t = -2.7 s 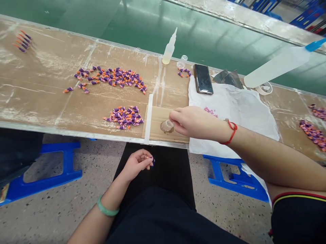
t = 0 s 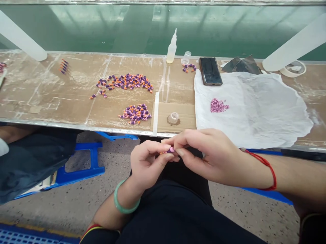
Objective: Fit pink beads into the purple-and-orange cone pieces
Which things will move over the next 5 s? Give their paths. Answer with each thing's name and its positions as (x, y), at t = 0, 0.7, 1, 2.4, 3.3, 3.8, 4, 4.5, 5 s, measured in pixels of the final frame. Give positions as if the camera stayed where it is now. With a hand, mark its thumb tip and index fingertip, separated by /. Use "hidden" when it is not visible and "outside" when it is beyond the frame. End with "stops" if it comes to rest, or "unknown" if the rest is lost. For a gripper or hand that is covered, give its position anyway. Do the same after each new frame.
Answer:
purple-and-orange cone piece: hidden hidden hidden (116, 93) (142, 122) (162, 143) (171, 153) (171, 151) (176, 151)
left hand: (175, 154)/(173, 152) (177, 155)/(178, 155) (179, 152)/(177, 152) (120, 97)/(118, 96) (166, 140)/(157, 138) (176, 153)/(166, 155) (174, 151)/(167, 156) (172, 147)/(170, 153) (177, 148)/(174, 155)
right hand: (179, 148)/(177, 159) (186, 153)/(180, 163) (185, 150)/(180, 159) (239, 114)/(230, 113) unknown

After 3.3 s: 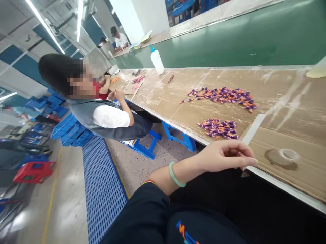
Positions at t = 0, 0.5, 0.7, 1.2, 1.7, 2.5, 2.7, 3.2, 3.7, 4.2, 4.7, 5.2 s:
purple-and-orange cone piece: (232, 137) (251, 171) (262, 189) (262, 187) (273, 194) hidden hidden hidden (269, 164) (262, 160) (288, 161) (297, 167)
tiny pink bead: hidden hidden hidden hidden hidden hidden hidden outside outside (322, 177) (303, 165) (306, 171)
left hand: (273, 170)/(249, 161) (282, 194)/(254, 186) (273, 190)/(253, 188) (268, 185)/(258, 188) (278, 192)/(266, 195) outside outside outside (277, 169)/(270, 167) (272, 166)/(260, 162) (306, 167)/(275, 162) (315, 176)/(282, 167)

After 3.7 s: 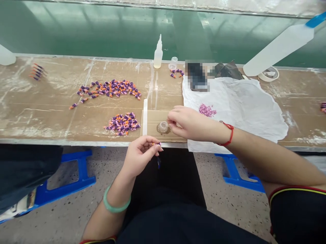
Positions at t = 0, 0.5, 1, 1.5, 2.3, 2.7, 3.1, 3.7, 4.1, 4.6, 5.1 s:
purple-and-orange cone piece: hidden hidden hidden hidden hidden hidden hidden (138, 96) (146, 107) (161, 130) (165, 140)
tiny pink bead: (182, 144) (174, 143) (165, 141) (166, 146) (169, 143) hidden hidden hidden hidden hidden hidden
left hand: (161, 146)/(159, 145) (158, 146)/(153, 146) (164, 148)/(155, 146) (168, 153)/(158, 151) (171, 146)/(163, 143) (134, 122)/(133, 124) (133, 96)/(137, 99) (139, 99)/(139, 99) (153, 111)/(148, 109) (165, 128)/(158, 126) (171, 138)/(162, 141)
right hand: (171, 124)/(177, 127) (167, 123)/(172, 127) (165, 140)/(174, 146) (169, 146)/(175, 153) (171, 140)/(173, 146) (191, 122)/(192, 127) (198, 120)/(198, 127) (206, 120)/(202, 126) (215, 121)/(211, 126) (216, 117)/(214, 120) (216, 121)/(210, 123)

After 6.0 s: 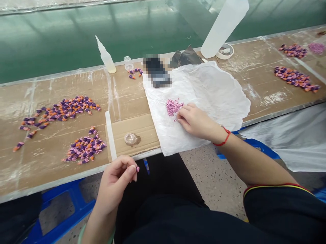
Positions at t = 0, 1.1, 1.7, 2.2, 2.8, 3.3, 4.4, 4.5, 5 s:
purple-and-orange cone piece: (137, 169) hidden (136, 154) (127, 159) hidden hidden (103, 168) (103, 170) (105, 175)
tiny pink bead: hidden (160, 150) (151, 149) hidden hidden hidden (115, 158) (114, 163) (113, 170)
left hand: (135, 163)/(135, 173) (157, 151)/(156, 157) (145, 151)/(145, 156) (126, 156)/(128, 161) (121, 156)/(123, 163) (124, 156)/(124, 163) (101, 173)/(108, 167) (100, 177)/(108, 169) (105, 182)/(105, 177)
right hand: (179, 119)/(180, 123) (165, 147)/(167, 152) (154, 147)/(158, 153) (131, 150)/(137, 151) (126, 153)/(130, 157) (129, 154)/(133, 156) (112, 159)/(123, 160) (112, 164)/(121, 166) (113, 171)/(120, 175)

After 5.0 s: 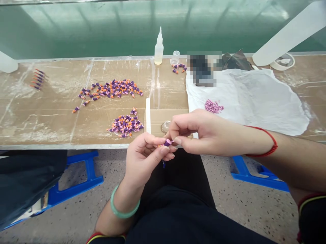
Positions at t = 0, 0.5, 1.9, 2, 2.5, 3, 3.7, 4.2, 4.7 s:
purple-and-orange cone piece: (167, 143) (169, 144) (181, 150) (181, 150) hidden hidden hidden hidden hidden
purple-and-orange cone piece: hidden hidden hidden hidden hidden hidden (142, 94) (161, 109) (177, 147)
left hand: (172, 147)/(162, 146) (174, 148)/(167, 147) (180, 151)/(183, 152) (181, 151)/(184, 152) (125, 124)/(125, 126) (132, 95)/(129, 92) (145, 95)/(140, 94) (167, 112)/(157, 111) (179, 147)/(176, 149)
right hand: (173, 142)/(179, 147) (174, 143)/(182, 148) (189, 145)/(184, 152) (189, 145)/(184, 151) (203, 128)/(195, 128) (215, 124)/(207, 125) (234, 122)/(226, 124) (236, 118)/(230, 120) (217, 120)/(215, 123)

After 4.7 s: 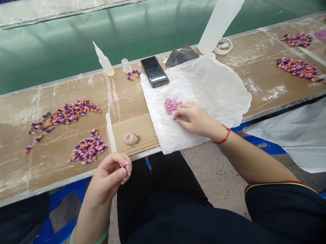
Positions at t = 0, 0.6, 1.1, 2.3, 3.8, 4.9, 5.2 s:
purple-and-orange cone piece: (127, 168) (132, 169) (133, 170) hidden (143, 154) (121, 161) (106, 168)
left hand: (127, 168)/(127, 170) (133, 169)/(134, 171) (133, 169)/(134, 171) (165, 139)/(167, 145) (145, 148)/(145, 152) (125, 163)/(123, 161) (108, 172)/(107, 167)
right hand: (177, 119)/(177, 122) (177, 120)/(179, 123) (177, 119)/(179, 122) (172, 127)/(174, 132) (155, 142)/(160, 146) (130, 138)/(136, 139) (118, 161)/(130, 160)

